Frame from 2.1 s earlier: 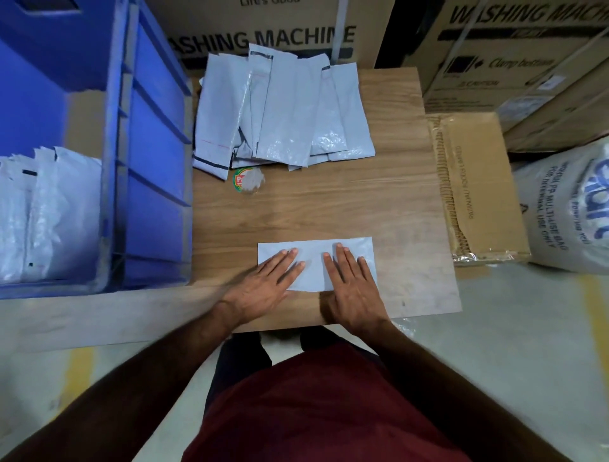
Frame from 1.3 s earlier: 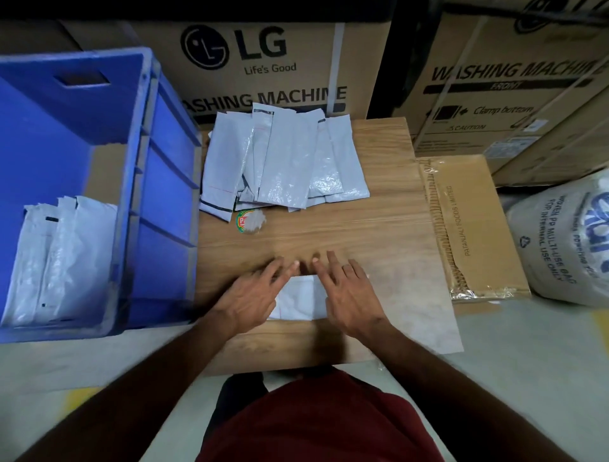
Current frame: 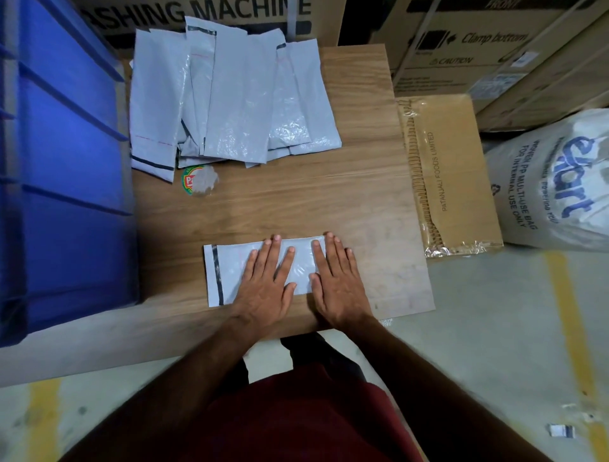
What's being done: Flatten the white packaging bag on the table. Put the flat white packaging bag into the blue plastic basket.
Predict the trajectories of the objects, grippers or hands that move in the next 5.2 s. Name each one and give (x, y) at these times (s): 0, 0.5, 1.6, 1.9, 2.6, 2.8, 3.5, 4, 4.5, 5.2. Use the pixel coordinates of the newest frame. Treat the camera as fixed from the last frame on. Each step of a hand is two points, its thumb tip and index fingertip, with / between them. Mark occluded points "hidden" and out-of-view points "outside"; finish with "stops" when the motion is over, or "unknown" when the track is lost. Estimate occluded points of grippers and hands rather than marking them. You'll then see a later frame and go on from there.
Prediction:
white packaging bag: (274, 270) (268, 270) (267, 271) (271, 266) (258, 222) (230, 171) outside outside outside outside
left hand: (290, 282)/(285, 247) (270, 280)/(257, 247) (250, 302)/(243, 262) (240, 280)/(245, 255) (207, 251)/(236, 211) (166, 213)/(197, 158) outside outside outside/(10, 200) outside
right hand: (317, 275)/(321, 241) (297, 277)/(299, 242) (271, 287)/(265, 253) (282, 296)/(280, 258) (295, 246)/(273, 202) (274, 196)/(248, 146) outside outside outside/(10, 228) outside

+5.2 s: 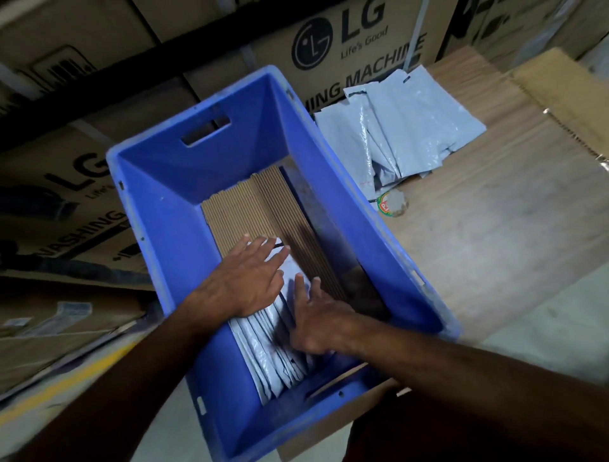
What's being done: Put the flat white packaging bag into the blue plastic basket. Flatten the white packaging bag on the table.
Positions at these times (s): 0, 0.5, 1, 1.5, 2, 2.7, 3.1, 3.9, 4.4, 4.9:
white packaging bag: (344, 148) (344, 148) (344, 148) (346, 153) (369, 150) (495, 231) (486, 233) (494, 233) (500, 231) (493, 232)
left hand: (281, 273)/(282, 245) (284, 223)/(262, 187) (443, 140)/(398, 132) (378, 177)/(343, 177) (380, 185)/(360, 170) (478, 244)/(453, 225) (474, 243)/(448, 226) (500, 238)/(470, 220) (514, 229)/(489, 206) (489, 236)/(462, 217)
right hand: (286, 332)/(298, 272) (344, 207)/(317, 138) (436, 137)/(399, 109) (382, 148)/(354, 139) (401, 141)/(369, 131) (512, 242)/(487, 214) (495, 241)/(477, 214) (516, 228)/(500, 202) (529, 220)/(515, 194) (513, 228)/(491, 206)

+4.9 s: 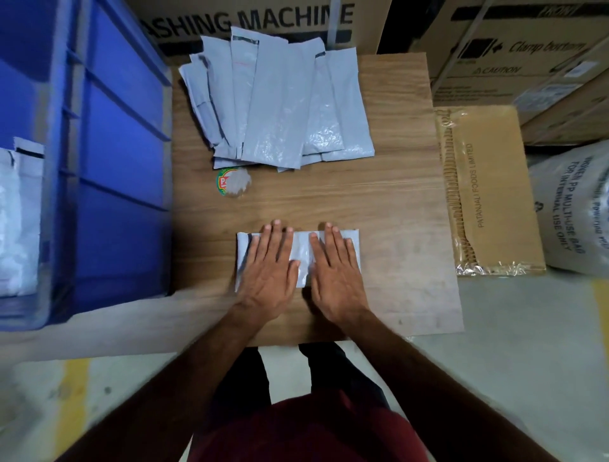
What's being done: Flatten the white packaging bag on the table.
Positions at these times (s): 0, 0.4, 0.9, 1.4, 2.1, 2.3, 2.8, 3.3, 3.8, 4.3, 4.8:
left hand: (292, 261)/(284, 230) (280, 266)/(274, 235) (259, 269)/(248, 239) (291, 281)/(294, 245) (276, 280)/(290, 251) (273, 276)/(284, 238) (265, 247)/(261, 205) (273, 261)/(266, 231) (300, 266)/(297, 233) (296, 260)/(293, 228) (266, 258)/(258, 229)
right hand: (316, 264)/(316, 234) (300, 268)/(296, 237) (278, 274)/(272, 242) (324, 265)/(330, 234) (323, 290)/(321, 251) (328, 274)/(317, 233) (327, 259)/(317, 213) (293, 269)/(292, 236) (323, 260)/(323, 229) (326, 258)/(332, 227) (293, 265)/(290, 233)

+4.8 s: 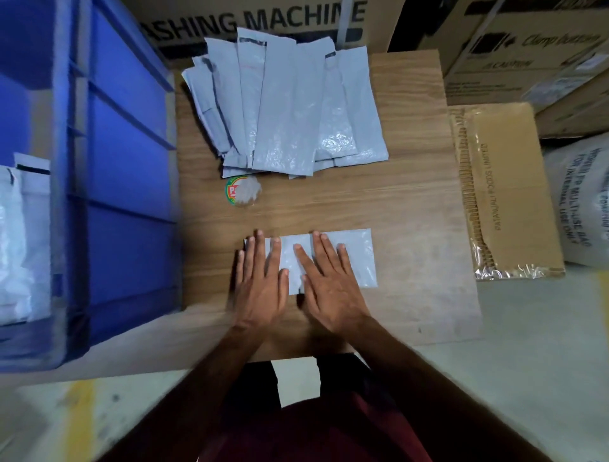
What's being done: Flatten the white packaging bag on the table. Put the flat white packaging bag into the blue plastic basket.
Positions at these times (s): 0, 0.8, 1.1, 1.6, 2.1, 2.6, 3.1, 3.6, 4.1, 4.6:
white packaging bag: (310, 262) (310, 254) (309, 204) (36, 140) outside (62, 233) (54, 242) (36, 231) stops
left hand: (280, 270)/(271, 240) (286, 281)/(289, 250) (262, 243)/(288, 193) outside outside (37, 192)/(86, 208) (14, 222)/(81, 208) outside outside (299, 162)/(275, 132)
right hand: (309, 276)/(304, 244) (346, 279)/(329, 240) (358, 234)/(332, 188) (98, 199)/(74, 128) outside (28, 277)/(86, 238) (28, 279)/(85, 243) outside (130, 150)/(112, 70) (320, 135)/(293, 89)

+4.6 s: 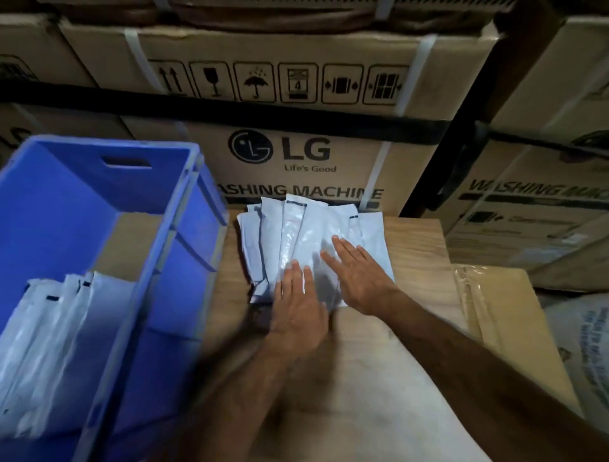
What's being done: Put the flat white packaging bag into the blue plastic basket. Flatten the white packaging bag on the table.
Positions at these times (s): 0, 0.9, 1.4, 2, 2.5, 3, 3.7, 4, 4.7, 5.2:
white packaging bag: (319, 250) (313, 272) (342, 430) (338, 432) (340, 435) (344, 435) (339, 435) (340, 435) (339, 442) (343, 442)
left hand: (322, 304)/(304, 274) (307, 322)/(307, 289) outside/(297, 420) (313, 434)/(308, 392) (334, 450)/(331, 402) (359, 457)/(364, 407) (339, 442)/(338, 398) (315, 436)/(311, 394) (302, 461)/(313, 423) (267, 451)/(319, 403)
right hand: (342, 281)/(324, 245) (327, 286)/(317, 255) outside/(342, 425) (334, 445)/(334, 398) (362, 442)/(363, 400) (392, 442)/(400, 402) (369, 443)/(376, 400) (342, 444)/(346, 402) outside/(350, 424) outside/(356, 403)

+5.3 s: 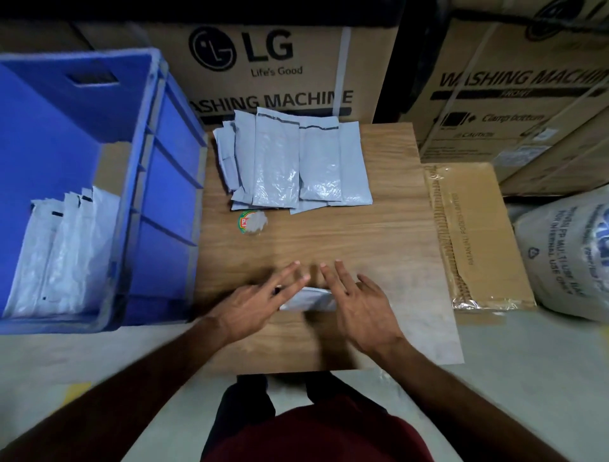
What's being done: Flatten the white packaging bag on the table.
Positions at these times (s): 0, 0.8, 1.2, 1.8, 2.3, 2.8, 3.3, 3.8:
white packaging bag: (314, 299) (311, 295) (310, 295) (312, 294) (311, 294) (313, 272) (236, 183) (21, 170)
left hand: (258, 315)/(299, 269) (290, 311)/(288, 282) (308, 311)/(308, 280) (303, 306)/(293, 277) (305, 325)/(302, 289) (284, 294)/(299, 269) (194, 211)/(216, 176) outside/(7, 150)
right hand: (346, 303)/(330, 265) (307, 313)/(309, 283) (330, 308)/(330, 279) (331, 306)/(335, 276) (322, 319)/(327, 283) (349, 298)/(332, 260) (283, 214)/(261, 170) (14, 227)/outside

